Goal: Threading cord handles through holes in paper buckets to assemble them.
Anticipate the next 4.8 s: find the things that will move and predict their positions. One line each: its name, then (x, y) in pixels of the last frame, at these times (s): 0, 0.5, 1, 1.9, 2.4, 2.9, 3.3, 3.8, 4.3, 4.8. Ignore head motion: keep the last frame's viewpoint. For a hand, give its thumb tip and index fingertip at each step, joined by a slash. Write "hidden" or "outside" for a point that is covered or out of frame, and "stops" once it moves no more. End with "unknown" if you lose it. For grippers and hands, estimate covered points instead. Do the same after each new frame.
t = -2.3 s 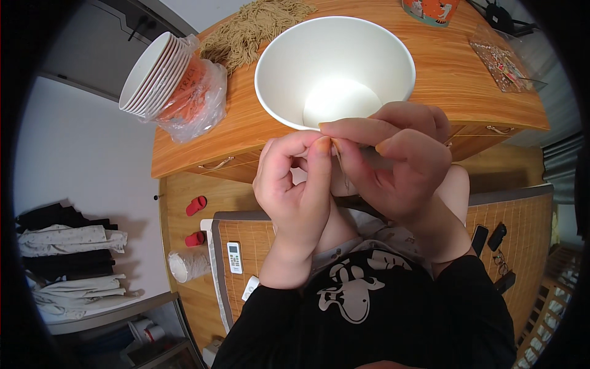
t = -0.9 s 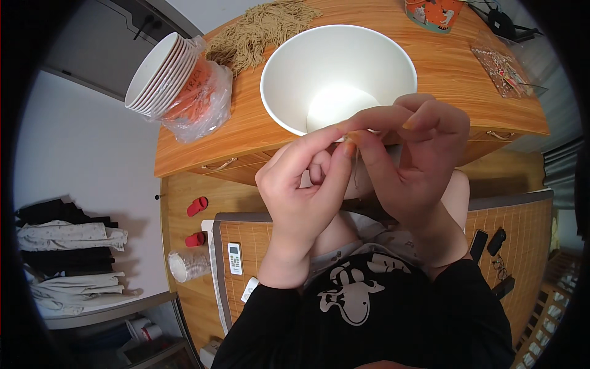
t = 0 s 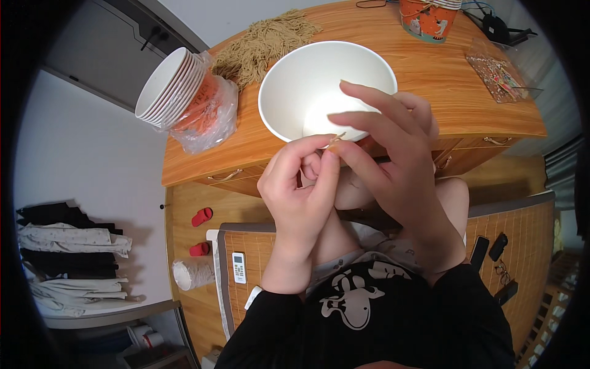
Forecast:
orange paper bucket with white interior: (325, 94) (325, 94) (325, 94) (342, 99) (346, 141) (387, 225) (373, 229) (367, 234) (391, 225) (370, 219)
tan cord handle: (335, 141) (346, 146) (345, 146) (356, 176) (370, 228) (353, 303) (332, 317) (336, 329) (368, 319) (291, 297)
left hand: (327, 149)/(322, 141) (333, 145)/(329, 140) (341, 149)/(332, 136) (343, 167)/(344, 161) (266, 204)/(290, 136) (286, 241)/(324, 170) (234, 226)/(306, 173) (234, 251)/(292, 175) (243, 279)/(310, 173) (237, 226)/(299, 169)
right hand: (347, 145)/(340, 130) (349, 136)/(346, 132) (363, 150)/(358, 142) (370, 176)/(376, 174) (396, 227)/(399, 209) (427, 166)/(408, 143) (431, 174)/(407, 144) (426, 166)/(407, 141) (429, 165)/(413, 148) (424, 167)/(420, 155)

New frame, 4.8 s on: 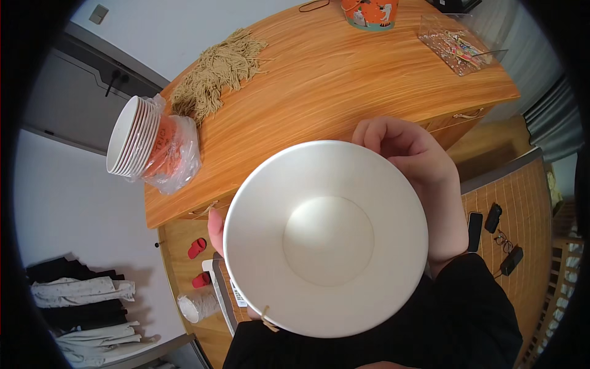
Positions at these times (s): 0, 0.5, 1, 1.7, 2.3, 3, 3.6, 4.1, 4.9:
orange paper bucket with white interior: (325, 239) (331, 244) (325, 220) (306, 206) (308, 193) (336, 266) (323, 111) (342, 85) (290, 111)
tan cord handle: (268, 321) (271, 323) (303, 311) (316, 292) (334, 279) (365, 271) (363, 132) (341, 109) (270, 160)
left hand: (213, 262)/(258, 198) (224, 223)/(267, 194) (212, 236)/(257, 187) (246, 262)/(231, 205) (305, 251)/(241, 239) (282, 239)/(214, 188) (318, 308)/(323, 277) (330, 180)/(362, 187) (190, 175)/(212, 190)
right hand: (380, 171)/(374, 159) (376, 175)/(391, 170) (470, 30)/(472, 27) (475, 31)/(474, 29) (390, 185)/(382, 166) (466, 224)/(447, 241) (355, 262)/(339, 252) (323, 187)/(307, 171) (281, 167)/(274, 162)

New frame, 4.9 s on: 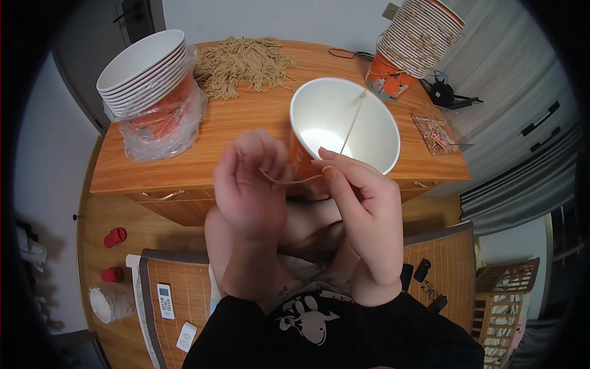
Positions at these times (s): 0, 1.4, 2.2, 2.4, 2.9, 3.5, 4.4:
orange paper bucket with white interior: (341, 134) (334, 138) (334, 138) (334, 138) (334, 138) (334, 138) (326, 134)
tan cord handle: (332, 166) (349, 216) (348, 217) (344, 214) (332, 200) (329, 182) (328, 169)
left hand: (229, 143)/(248, 171) (346, 233)/(349, 206) (343, 233)/(345, 227) (342, 234)/(343, 227) (329, 221)/(327, 213) (319, 195)/(317, 186) (324, 180)/(319, 176)
right hand: (332, 176)/(320, 169) (348, 230)/(351, 219) (346, 231)/(343, 217) (348, 228)/(351, 212) (344, 218)/(333, 209) (365, 163)/(362, 133) (341, 163)/(328, 143)

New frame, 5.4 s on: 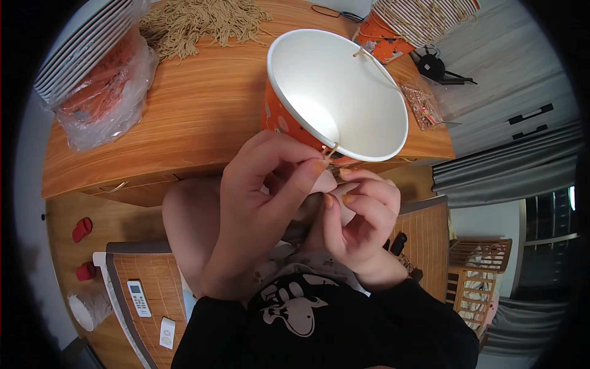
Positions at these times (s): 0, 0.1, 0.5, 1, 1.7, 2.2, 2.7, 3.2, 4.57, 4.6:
tan cord handle: (330, 155) (328, 156) (324, 143) (326, 135) (326, 166) (309, 169) (341, 163) (355, 152) (351, 130) (351, 130)
left hand: (316, 166)/(316, 162) (316, 165)/(315, 162) (313, 158)/(315, 154) (314, 150)/(313, 148) (310, 157)/(307, 142) (294, 161)/(297, 153) (291, 160)/(286, 147) (306, 166)/(301, 149) (307, 176)/(317, 154) (307, 175)/(316, 154)
right hand: (322, 197)/(344, 196) (318, 194)/(337, 190) (308, 187)/(326, 167) (299, 181)/(312, 144) (323, 201)/(337, 196) (311, 195)/(318, 190) (374, 158)/(379, 150) (357, 184)/(358, 157) (335, 185)/(330, 174) (335, 185)/(330, 175)

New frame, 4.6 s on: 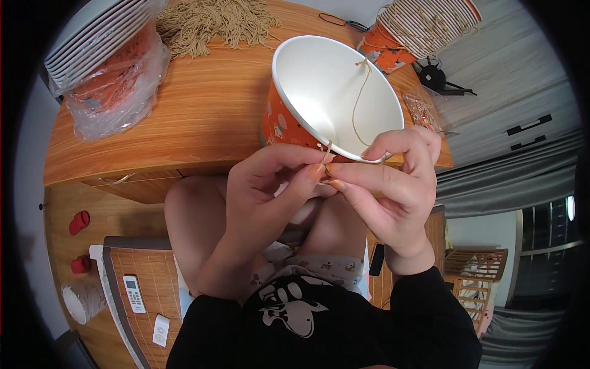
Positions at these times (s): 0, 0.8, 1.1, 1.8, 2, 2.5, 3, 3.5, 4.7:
tan cord handle: (355, 134) (352, 132) (348, 127) (346, 127) (346, 126) (345, 128) stops
left hand: (313, 174)/(321, 155) (313, 170)/(307, 153) (311, 167)/(310, 158) (309, 170)/(302, 160) (308, 172)/(305, 161) (311, 170)/(307, 152) (310, 169)/(309, 161) (307, 169)/(303, 157) (306, 169)/(305, 162)
right hand: (338, 185)/(335, 174) (336, 178)/(334, 166) (335, 167)/(332, 153) (327, 168)/(339, 153) (326, 170)/(341, 142) (332, 168)/(361, 151) (334, 164)/(364, 153) (340, 166)/(361, 163) (327, 177)/(339, 175)

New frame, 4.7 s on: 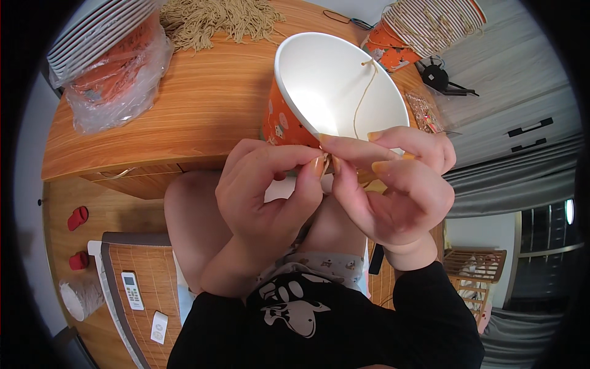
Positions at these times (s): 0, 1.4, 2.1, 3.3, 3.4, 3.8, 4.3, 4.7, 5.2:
orange paper bucket with white interior: (333, 101) (333, 101) (333, 101) (341, 108) (341, 108) (341, 113) (338, 114) (337, 111) (326, 108)
tan cord handle: (355, 126) (344, 150) (351, 153) (383, 171) (393, 171) (382, 175) (341, 189) (336, 180) (328, 170)
left hand: (312, 164)/(312, 157) (325, 160)/(335, 149) (331, 175)/(347, 165) (338, 185)/(343, 182) (328, 178)/(334, 173) (329, 181)/(341, 179) (340, 185)/(353, 184) (338, 187)/(341, 185) (343, 183)/(261, 97)
right hand: (335, 173)/(347, 171) (377, 165)/(437, 159) (376, 180)/(438, 183) (394, 201)/(445, 218) (409, 201)/(461, 217) (417, 148)/(420, 147) (368, 137)/(363, 98) (381, 98)/(371, 80) (359, 69)/(361, 63)

